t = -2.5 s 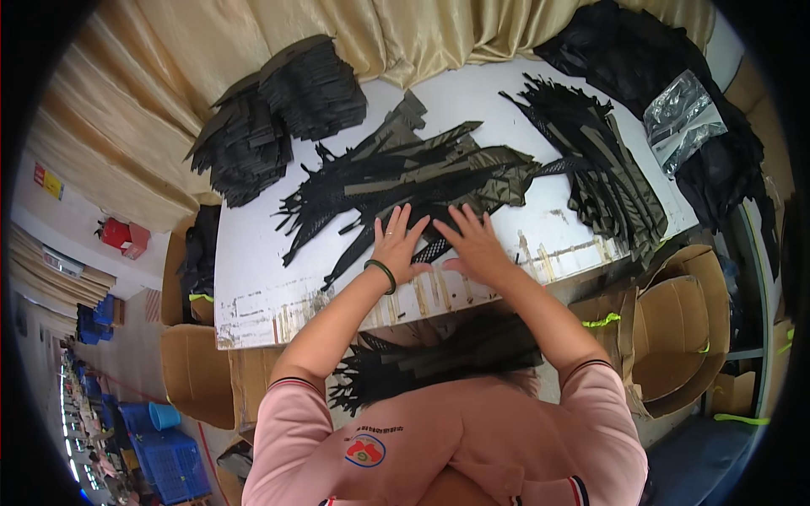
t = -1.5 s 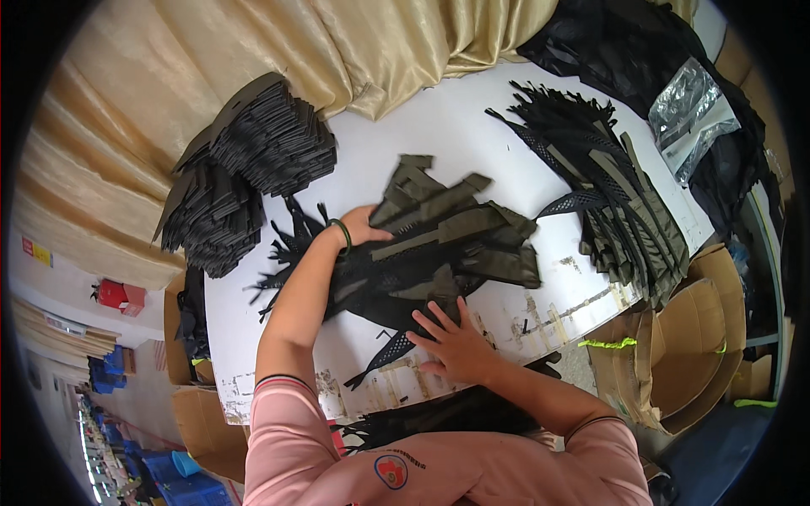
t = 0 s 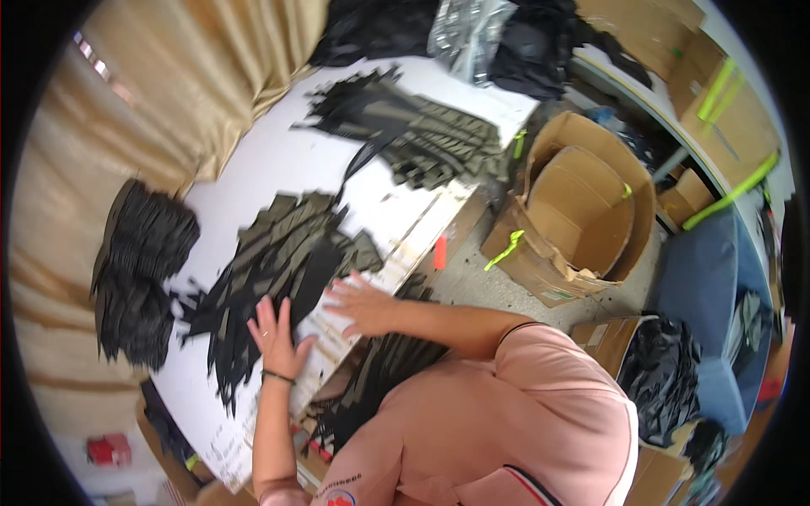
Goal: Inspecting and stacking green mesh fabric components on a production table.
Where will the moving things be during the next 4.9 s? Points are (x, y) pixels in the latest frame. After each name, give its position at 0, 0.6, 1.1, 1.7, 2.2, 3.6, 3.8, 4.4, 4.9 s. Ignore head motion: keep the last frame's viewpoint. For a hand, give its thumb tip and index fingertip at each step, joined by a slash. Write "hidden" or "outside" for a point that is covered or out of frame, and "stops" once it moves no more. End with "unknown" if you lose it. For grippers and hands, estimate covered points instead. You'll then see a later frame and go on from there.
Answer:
green and black mesh fabric piece: (323, 288) (306, 310) (328, 327) (331, 343) (344, 371) (366, 368) (385, 377) (374, 390) (374, 390)
green and black mesh fabric piece: hidden hidden hidden hidden (282, 323) (282, 323) (282, 323) (307, 335) (328, 358)
left hand: (313, 342)/(286, 302) (331, 354)/(313, 334) (327, 320)/(328, 304) (336, 348)/(327, 351) (350, 345)/(342, 344) (362, 408)/(354, 406) (370, 417)/(361, 414) (329, 329)/(311, 308) (354, 328)/(344, 327)
right hand: (346, 335)/(327, 307) (335, 269)/(337, 253) (336, 329)/(335, 303) (333, 325)/(335, 321) (343, 319)/(355, 330) (412, 302)/(414, 296) (418, 296)/(428, 288) (361, 303)/(352, 290) (361, 316)/(349, 307)

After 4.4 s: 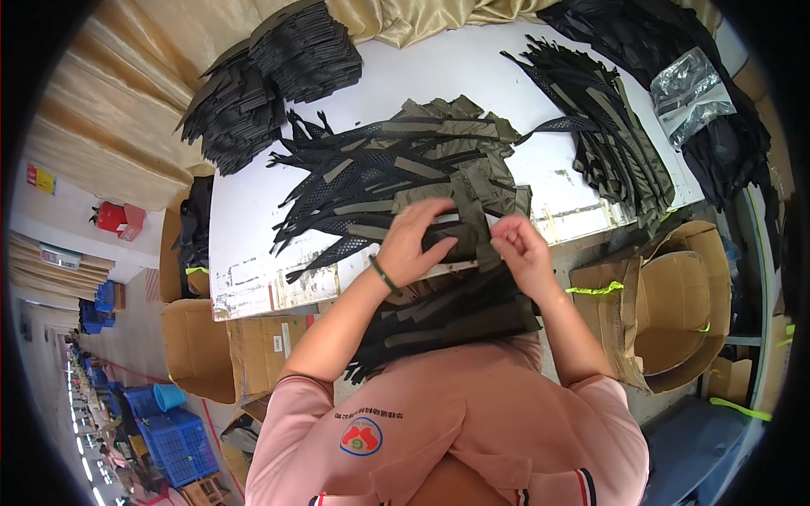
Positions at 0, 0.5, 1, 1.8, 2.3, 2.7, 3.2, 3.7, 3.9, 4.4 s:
green and black mesh fabric piece: (443, 237) (442, 269) (445, 289) (429, 284) (428, 277) (449, 274) (452, 310) (444, 317) (444, 317) hidden
green and black mesh fabric piece: hidden (416, 203) (416, 203) (416, 203) (416, 203) (416, 203) (416, 202) (427, 243) (436, 254) (435, 267)
left hand: (450, 244)/(447, 213) (467, 258)/(459, 252) (457, 293)/(450, 284) (440, 257)/(450, 252) (444, 260)/(447, 257) (437, 302)/(433, 292) (413, 343)/(395, 328) (439, 239)/(439, 226) (465, 236)/(458, 229) (460, 262)/(453, 254)
right hand: (493, 242)/(496, 225) (484, 253)/(481, 238) (505, 226)/(506, 239) (468, 284)/(460, 281) (491, 241)/(494, 232) (504, 254)/(506, 255) (476, 218)/(489, 216) (460, 251)/(472, 239) (465, 250)/(478, 220) (472, 229)/(478, 229)

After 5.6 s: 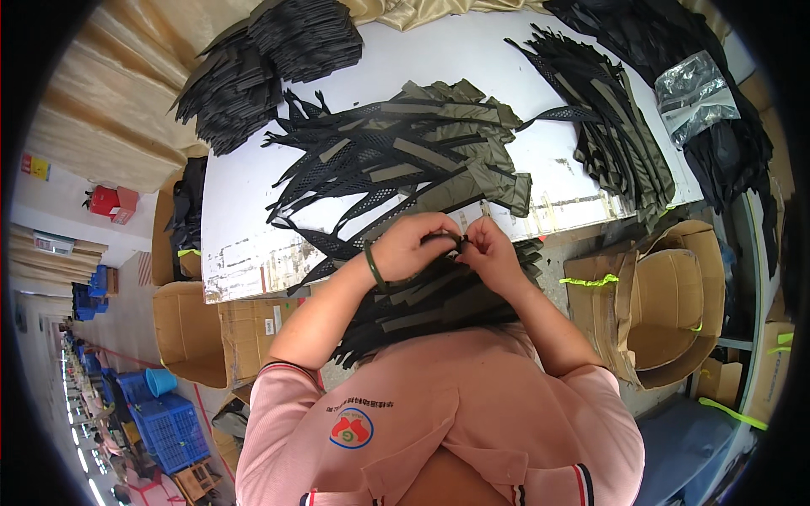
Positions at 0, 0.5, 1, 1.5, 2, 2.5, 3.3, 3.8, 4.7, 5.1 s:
green and black mesh fabric piece: (424, 259) (418, 258) (453, 283) (459, 290) (442, 305) (442, 305) hidden hidden hidden hidden
green and black mesh fabric piece: (433, 200) (433, 200) (433, 200) (434, 201) (449, 239) (445, 265) (442, 283) (430, 270) (442, 262) (446, 268)
left hand: (447, 243)/(452, 236) (447, 228)/(448, 236) (415, 318)/(401, 302) (424, 317)/(413, 303) (461, 229)/(457, 226) (459, 251)/(449, 246) (456, 274)/(450, 268) (440, 247)/(450, 241) (461, 247)/(464, 254) (455, 267)/(457, 266)
right hand: (461, 242)/(464, 240) (458, 239)/(464, 238) (522, 263)/(521, 263) (484, 179)/(498, 178) (473, 236)/(490, 212) (474, 243)/(471, 231) (470, 248)/(466, 256) (467, 263)/(457, 259) (472, 239)/(474, 242) (470, 247)/(471, 253)

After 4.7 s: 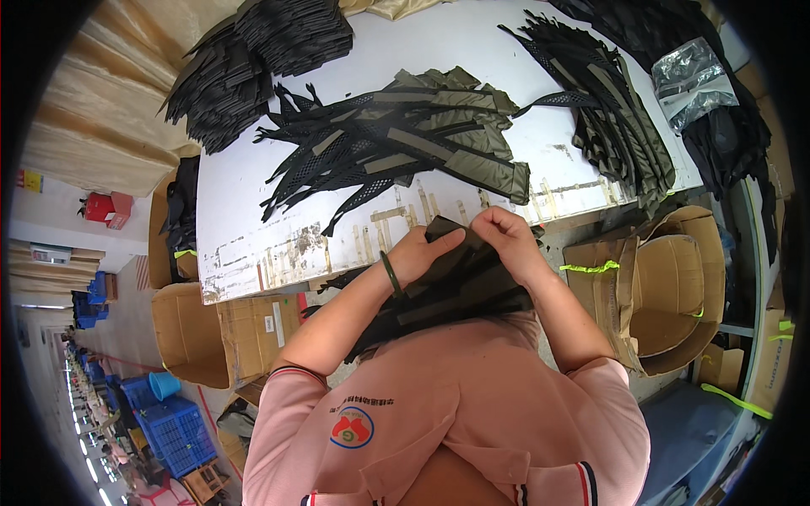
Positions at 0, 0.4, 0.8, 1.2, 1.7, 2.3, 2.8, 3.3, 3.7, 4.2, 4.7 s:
green and black mesh fabric piece: (443, 253) (447, 259) (462, 279) (463, 279) (453, 300) (453, 300) hidden hidden hidden hidden hidden
green and black mesh fabric piece: (445, 156) (445, 156) (445, 156) (452, 157) (454, 237) (462, 257) (472, 271) (450, 260) (441, 263) (454, 256) (463, 270)
left hand: (461, 236)/(464, 244) (455, 257)/(457, 256) (418, 311)/(407, 303) (428, 321)/(412, 306) (470, 240)/(474, 219) (473, 244)/(461, 241) (471, 271)/(459, 266) (453, 249)/(457, 242) (449, 242)/(454, 231) (464, 242)/(463, 233) (458, 330)/(473, 291)
right hand: (472, 228)/(474, 231) (470, 236)/(471, 243) (551, 258)/(561, 263) (515, 179)/(533, 164) (501, 243)/(501, 222) (491, 235)/(481, 216) (486, 225)/(492, 235) (482, 237)/(469, 240) (471, 250)/(468, 249) (487, 253)/(487, 231) (485, 148)/(502, 138)

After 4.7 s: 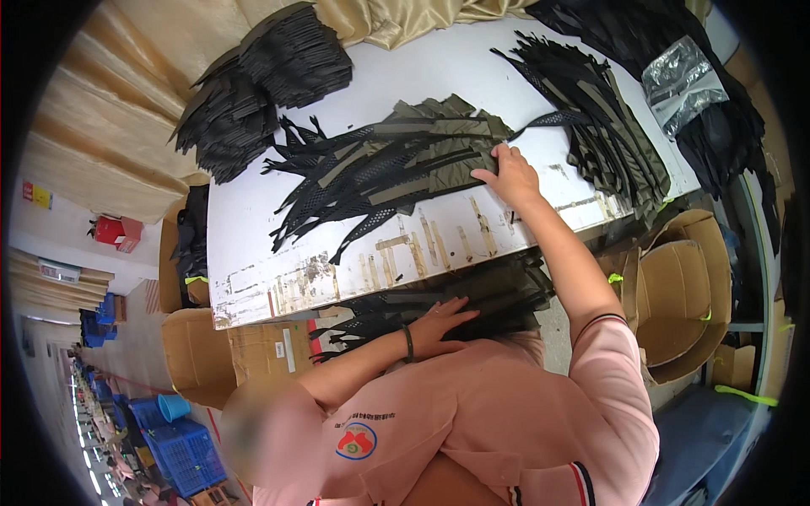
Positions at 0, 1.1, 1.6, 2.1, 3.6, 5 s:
green and black mesh fabric piece: (466, 293) (457, 323) (457, 323) hidden hidden hidden
green and black mesh fabric piece: (430, 180) (449, 280) (452, 278) (441, 290) (444, 284) (452, 296)
left hand: (464, 351)/(477, 313) (474, 269)/(470, 261) (456, 279)/(454, 274) (454, 270)/(457, 263) (457, 257)/(466, 262) (452, 318)/(454, 304)
right hand: (483, 174)/(499, 163) (489, 249)/(486, 246) (487, 247)/(489, 253) (473, 254)/(470, 262) (470, 264)/(480, 259) (481, 251)/(491, 254)

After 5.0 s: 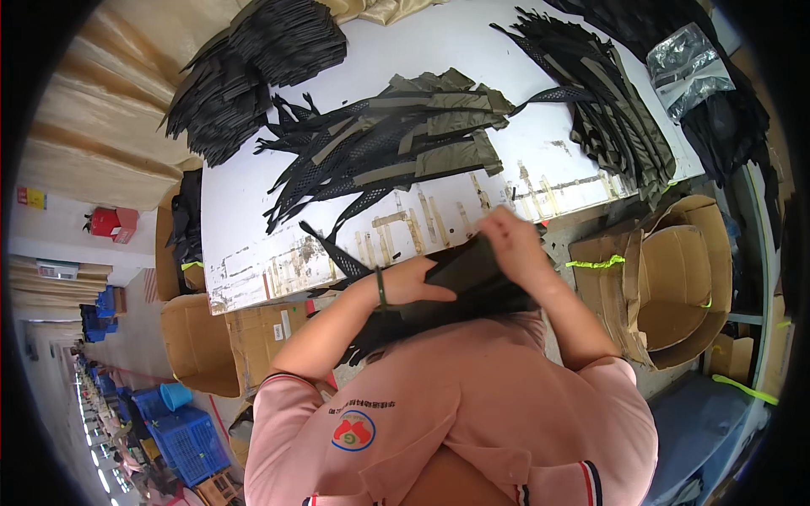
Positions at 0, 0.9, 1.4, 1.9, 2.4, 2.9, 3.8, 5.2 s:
green and black mesh fabric piece: (453, 276) (457, 305) (457, 305) (457, 305) hidden hidden hidden hidden
green and black mesh fabric piece: (420, 164) (417, 171) (445, 248) (452, 259) (436, 263) (423, 259) (470, 272) (445, 285)
left hand: (452, 297)/(453, 283) (427, 277)/(417, 266) (471, 233)/(461, 224) (469, 254)/(456, 248) (447, 243)/(451, 236) (431, 223)/(439, 215) (459, 305)/(465, 279) (404, 193)/(404, 183)
right hand: (481, 228)/(492, 231) (485, 152)/(491, 148) (485, 224)/(484, 217) (473, 211)/(481, 219) (467, 228)/(464, 234) (460, 245)/(462, 243) (527, 259)/(531, 240) (486, 182)/(471, 164)

